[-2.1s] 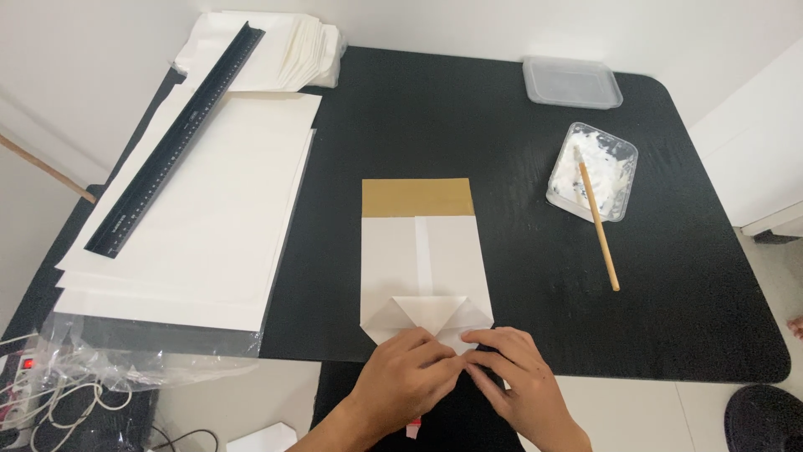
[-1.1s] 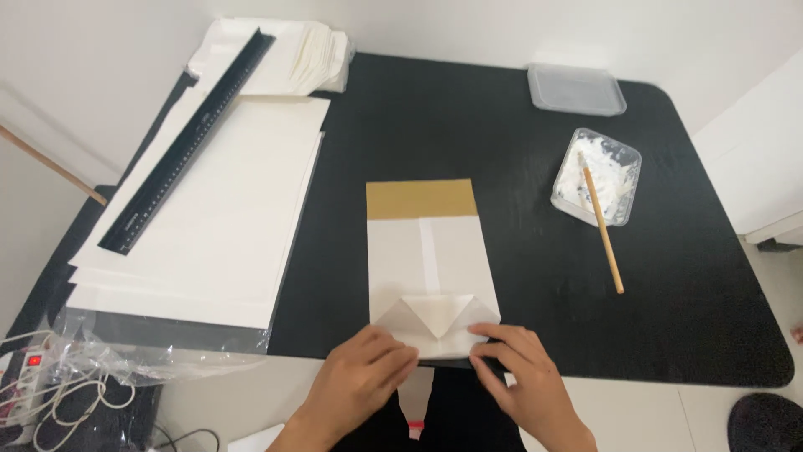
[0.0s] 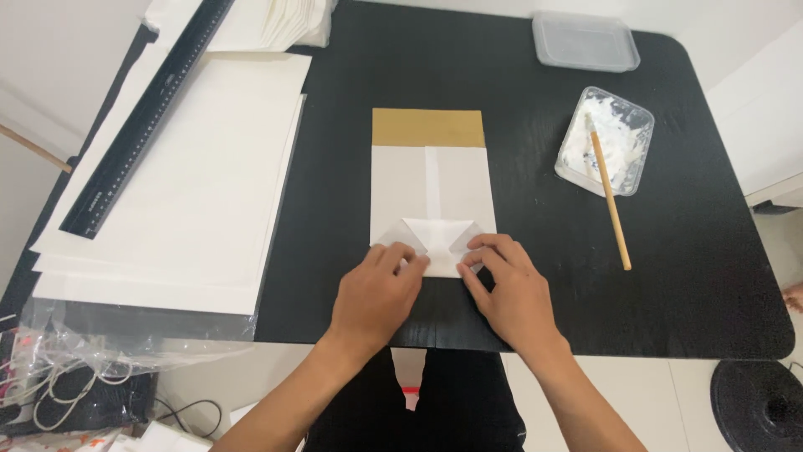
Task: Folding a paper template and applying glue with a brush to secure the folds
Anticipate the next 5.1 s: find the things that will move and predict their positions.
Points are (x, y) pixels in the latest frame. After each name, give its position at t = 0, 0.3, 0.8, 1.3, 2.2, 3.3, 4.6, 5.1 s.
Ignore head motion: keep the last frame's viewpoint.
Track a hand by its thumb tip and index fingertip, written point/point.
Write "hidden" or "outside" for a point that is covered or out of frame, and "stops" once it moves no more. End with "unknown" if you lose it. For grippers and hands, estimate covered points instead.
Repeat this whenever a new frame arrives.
long wooden glue brush: (609, 190) (609, 190) (609, 190) (609, 190) (621, 188) (730, 96) (736, 109) (740, 117)
left hand: (418, 264)/(414, 268) (444, 290)/(444, 286) (465, 323)/(455, 281) (472, 322)/(459, 277) (419, 293)/(418, 267) (419, 280)/(424, 272) (420, 282)/(425, 273) (426, 280)/(430, 271)
right hand: (465, 270)/(468, 268) (461, 267)/(469, 263) (461, 264)/(467, 262) (472, 286)/(463, 270) (605, 206)/(641, 170) (689, 93)/(678, 98) (730, 111)/(720, 109) (726, 121)/(726, 117)

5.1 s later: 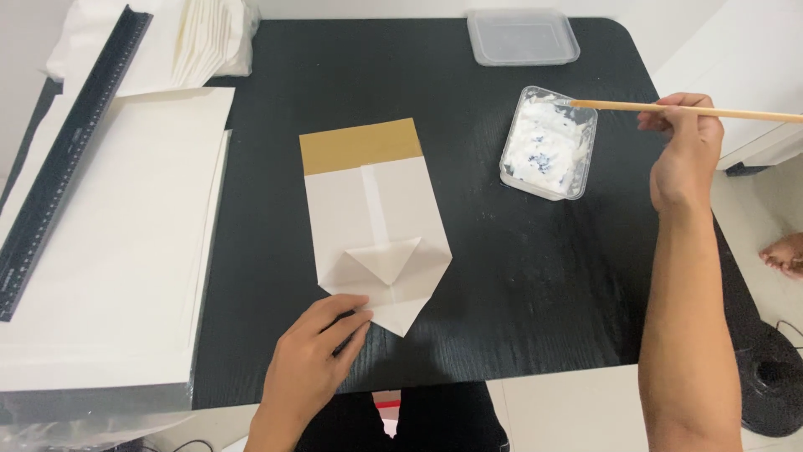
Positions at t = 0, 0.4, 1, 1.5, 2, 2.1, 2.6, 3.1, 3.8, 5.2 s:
long wooden glue brush: (675, 109) (688, 129) (669, 177) (640, 227) (568, 334) (565, 335) (569, 336) (575, 333) (523, 349) (551, 385)
left hand: (366, 323)/(370, 314) (368, 329)/(370, 314) (370, 332)/(370, 309) (374, 335)/(377, 310) (378, 336)/(380, 310) (377, 335)/(381, 309) (376, 335)/(380, 311) (375, 335)/(379, 310) (350, 331)/(366, 306) (347, 333)/(368, 309)
right hand: (665, 112)/(664, 107) (681, 122)/(673, 124) (656, 170)/(660, 168) (658, 214)/(641, 218) (568, 316)/(557, 308) (565, 316)/(554, 312) (565, 316)/(554, 312) (567, 309)/(560, 306) (518, 324)/(516, 319) (546, 358)/(545, 351)

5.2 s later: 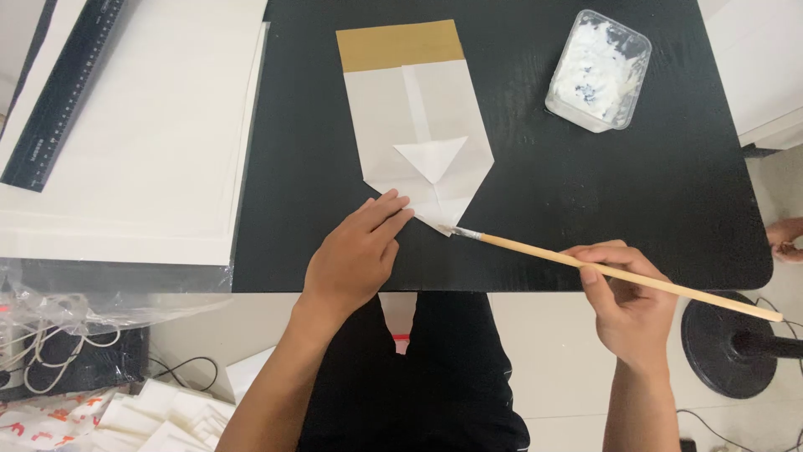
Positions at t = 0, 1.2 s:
long wooden glue brush: (605, 270) (621, 258)
right hand: (584, 265)/(583, 260) (617, 254)/(616, 249)

